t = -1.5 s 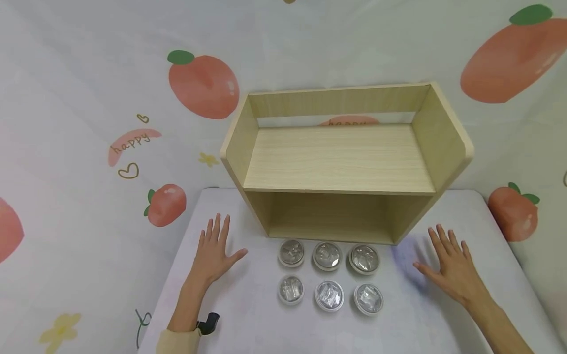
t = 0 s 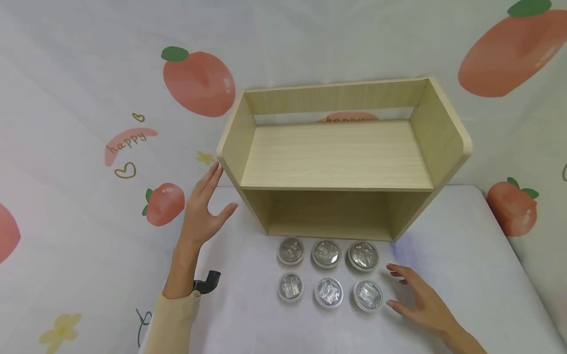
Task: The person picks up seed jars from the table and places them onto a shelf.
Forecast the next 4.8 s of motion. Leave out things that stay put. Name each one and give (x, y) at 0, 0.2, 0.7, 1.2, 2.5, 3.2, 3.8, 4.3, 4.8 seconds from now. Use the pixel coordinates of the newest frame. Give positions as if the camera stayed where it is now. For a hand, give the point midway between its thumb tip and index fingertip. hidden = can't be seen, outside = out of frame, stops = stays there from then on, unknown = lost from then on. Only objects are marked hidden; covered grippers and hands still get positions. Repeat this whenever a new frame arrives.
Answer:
clear plastic seed jar with red label: (367, 296) (367, 296) (367, 296) (368, 296) (373, 286) (376, 261) (385, 235) (394, 208) (393, 182)
left hand: (224, 186) (223, 181) (220, 165) (224, 155) (221, 142) stops
right hand: (388, 287) (385, 291) (374, 298) (367, 298) (370, 288) (375, 262) (385, 236) (393, 208) (392, 179)

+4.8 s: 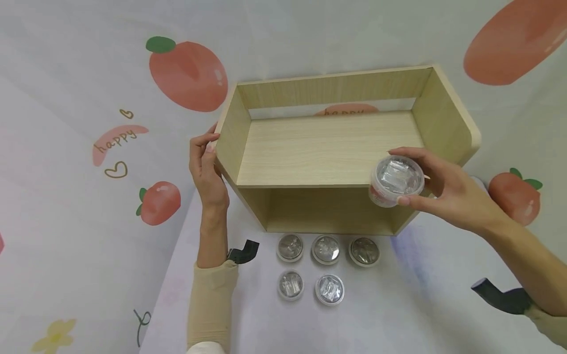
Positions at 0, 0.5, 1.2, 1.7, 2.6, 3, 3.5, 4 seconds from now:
clear plastic seed jar with red label: (396, 181) (397, 153) (387, 140) stops
right hand: (395, 177) (394, 146) (387, 131) (387, 130) (395, 122) (410, 114) (422, 124) (398, 176)

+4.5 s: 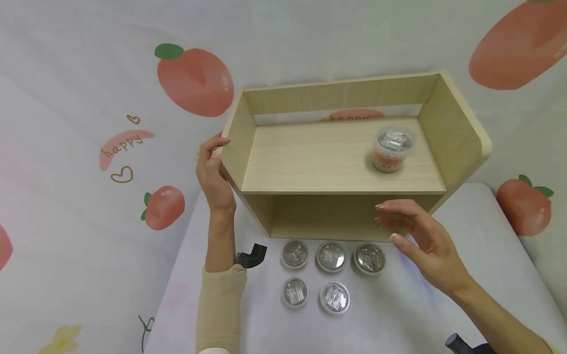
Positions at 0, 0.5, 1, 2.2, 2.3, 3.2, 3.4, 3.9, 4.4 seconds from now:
clear plastic seed jar with red label: (334, 298) (334, 298) (334, 298) (335, 296) (335, 296) (333, 299) (333, 299) (342, 278) (345, 261)

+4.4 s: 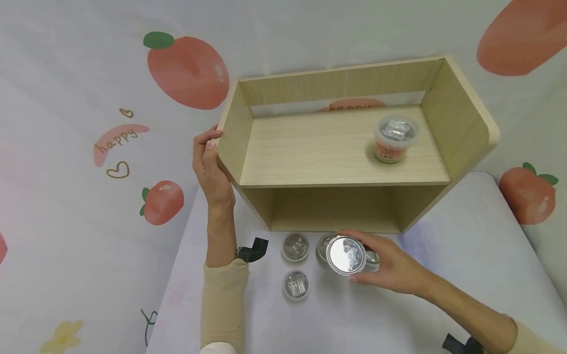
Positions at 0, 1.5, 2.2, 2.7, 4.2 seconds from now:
clear plastic seed jar with red label: (346, 256) (345, 161) (332, 138) (330, 139) (327, 141)
right hand: (342, 256) (340, 158) (326, 134) (323, 133) (343, 157)

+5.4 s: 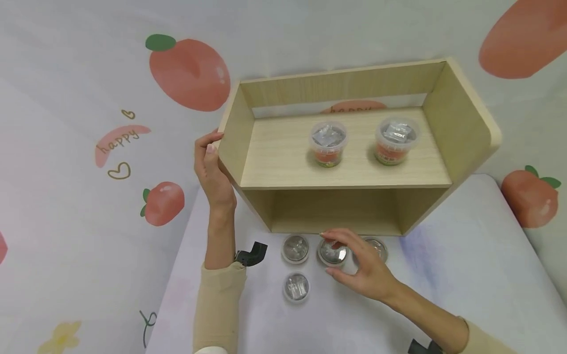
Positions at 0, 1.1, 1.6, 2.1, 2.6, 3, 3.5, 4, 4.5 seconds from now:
clear plastic seed jar with red label: (296, 287) (296, 287) (296, 287) (296, 287) (296, 287) (297, 283) (299, 275) (300, 260) (297, 234)
right hand: (324, 255) (307, 283) (299, 287) (293, 290) (291, 290) (291, 287) (294, 277) (295, 262) (292, 236)

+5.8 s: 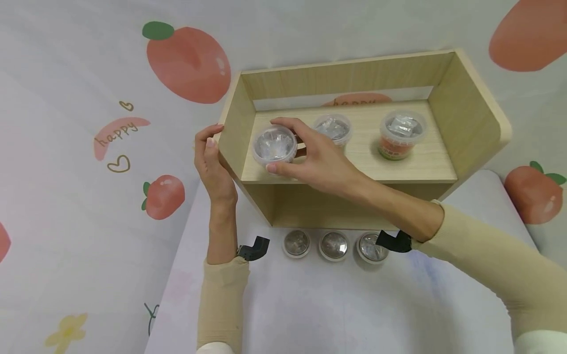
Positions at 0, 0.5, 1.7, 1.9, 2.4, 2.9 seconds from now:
clear plastic seed jar with red label: (275, 148) (262, 142) stops
right hand: (267, 144) (254, 137) (260, 131) (260, 130) (256, 128) (247, 126)

